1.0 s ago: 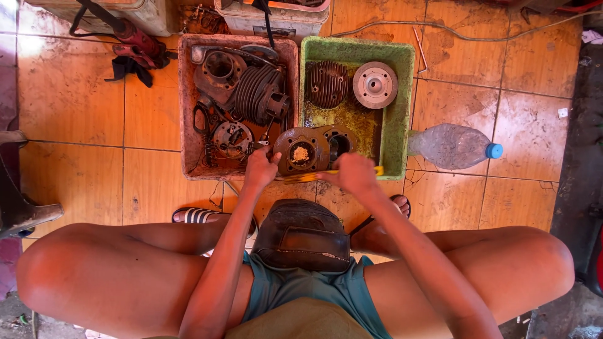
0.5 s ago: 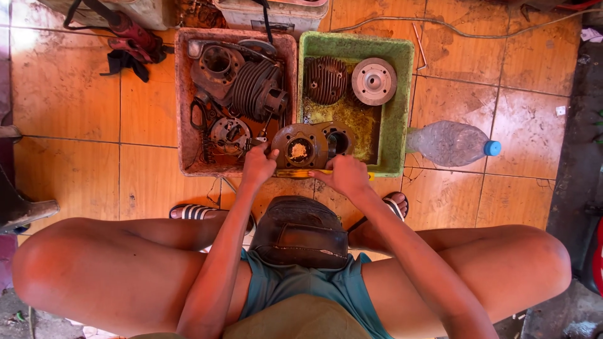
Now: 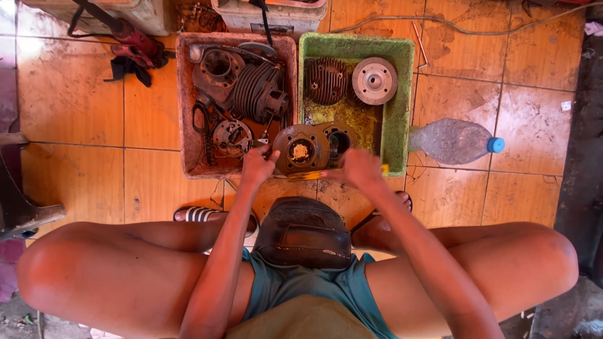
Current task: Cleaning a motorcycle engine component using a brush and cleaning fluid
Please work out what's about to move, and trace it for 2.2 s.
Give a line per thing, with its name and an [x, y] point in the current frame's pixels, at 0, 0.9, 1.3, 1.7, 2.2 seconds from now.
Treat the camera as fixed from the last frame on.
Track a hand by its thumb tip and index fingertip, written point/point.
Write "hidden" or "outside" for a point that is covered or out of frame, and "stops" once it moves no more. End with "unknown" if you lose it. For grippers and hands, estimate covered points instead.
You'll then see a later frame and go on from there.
yellow cleaning brush: [338, 172] [353, 149] [347, 151] [343, 157] [349, 149]
right hand: [325, 179]/[342, 176] [342, 158]/[357, 151] [335, 158]/[347, 153] [331, 166]/[344, 160] [337, 156]/[351, 150]

